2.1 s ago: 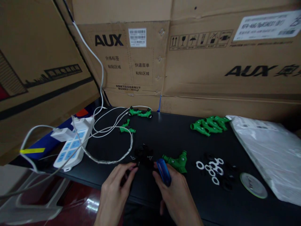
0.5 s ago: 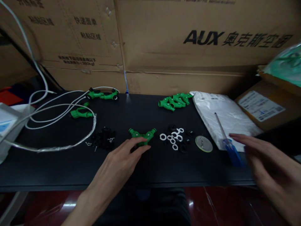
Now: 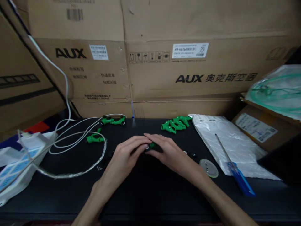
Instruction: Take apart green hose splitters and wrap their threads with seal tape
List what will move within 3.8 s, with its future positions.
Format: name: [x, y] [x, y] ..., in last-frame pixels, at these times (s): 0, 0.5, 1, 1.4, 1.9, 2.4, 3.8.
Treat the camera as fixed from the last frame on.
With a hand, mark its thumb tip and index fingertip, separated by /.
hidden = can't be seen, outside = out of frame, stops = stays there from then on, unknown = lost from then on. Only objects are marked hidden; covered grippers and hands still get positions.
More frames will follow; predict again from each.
green Y-shaped hose splitter: [152, 146] [156, 139] [157, 139] [154, 144] [155, 146] stops
black threaded adapter ring: [147, 148] [148, 137] [149, 138] [144, 140] [145, 137] [149, 137] [151, 135]
white washer: [147, 148] [148, 137] [149, 138] [145, 139] [145, 137] [149, 137] [151, 135]
round pin badge: [209, 168] [209, 168] [209, 168] [209, 168] [208, 168] [210, 162] [165, 133]
left hand: [145, 146]/[152, 143] [152, 142]/[149, 134] [150, 145]/[150, 131] [147, 141]/[143, 138] [147, 142]/[151, 133] [153, 144]/[152, 130] [152, 140]/[154, 130]
right hand: [148, 154]/[142, 137] [149, 142]/[145, 137] [152, 142]/[148, 136] [152, 150]/[146, 143] [199, 157]/[209, 156] [204, 157]/[211, 156] [157, 135]/[159, 140]

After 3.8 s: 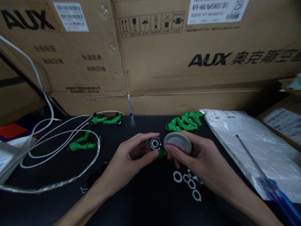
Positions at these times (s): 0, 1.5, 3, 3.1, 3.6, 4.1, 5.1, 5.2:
black threaded adapter ring: [155, 144] [157, 150] [159, 148] [158, 144] [158, 148] hidden hidden hidden
white washer: [155, 144] [160, 149] [161, 146] [160, 142] [161, 146] [161, 147] [179, 183] [179, 181]
round pin badge: [177, 144] [176, 148] [171, 149] [169, 148] [170, 154] [170, 158] [232, 195] [230, 196]
left hand: [157, 153]/[159, 136] [163, 160]/[161, 143] [159, 153]/[161, 148] [160, 152]/[162, 149] [162, 157]/[162, 152] [162, 159]/[160, 152] [181, 194]/[182, 190] [182, 194]/[184, 190]
right hand: [164, 146]/[168, 152] [167, 149]/[170, 152] [163, 147]/[161, 144] [162, 148]/[161, 143] [162, 152]/[159, 145] [162, 154]/[156, 143] [213, 186]/[198, 171] [212, 188]/[199, 174]

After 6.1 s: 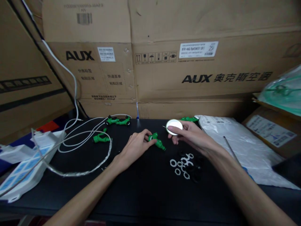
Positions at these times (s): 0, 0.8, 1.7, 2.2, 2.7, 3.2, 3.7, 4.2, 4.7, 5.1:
green Y-shaped hose splitter: [155, 141] [152, 135] [153, 139] [154, 141] [154, 143] [154, 144] [154, 142] [161, 136] [159, 133] [159, 134]
round pin badge: [174, 127] [169, 130] [171, 135] [171, 137] [171, 137] [171, 136] [170, 133] [173, 128] [171, 129] [170, 130]
white washer: hidden [153, 133] [157, 136] [159, 138] [159, 140] [159, 141] [158, 139] [157, 135] [154, 133] [154, 133]
left hand: [156, 141]/[153, 137] [155, 138]/[154, 130] [157, 141]/[156, 132] [157, 142]/[158, 135] [157, 144]/[159, 136] [157, 146]/[158, 138] [159, 145]/[157, 136] [160, 143]/[159, 131] [156, 138]/[153, 131] [157, 137]/[157, 136]
right hand: [166, 129]/[169, 132] [160, 134]/[165, 137] [164, 136]/[166, 141] [165, 138]/[167, 142] [165, 139]/[168, 143] [164, 139]/[164, 141] [162, 138]/[165, 141] [168, 128]/[165, 128] [165, 130]/[162, 129] [164, 131]/[161, 130]

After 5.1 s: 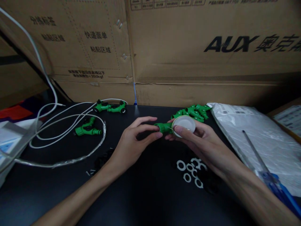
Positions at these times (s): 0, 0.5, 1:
green Y-shaped hose splitter: [165, 128] [165, 128] [180, 119]
round pin badge: [183, 126] [184, 126] [201, 116]
white washer: [157, 128] [158, 129] [166, 142]
left hand: [161, 134]/[162, 132] [162, 135]/[161, 134] [170, 148]/[167, 143]
right hand: [174, 128]/[169, 124] [175, 128]/[169, 126] [190, 117]/[187, 115]

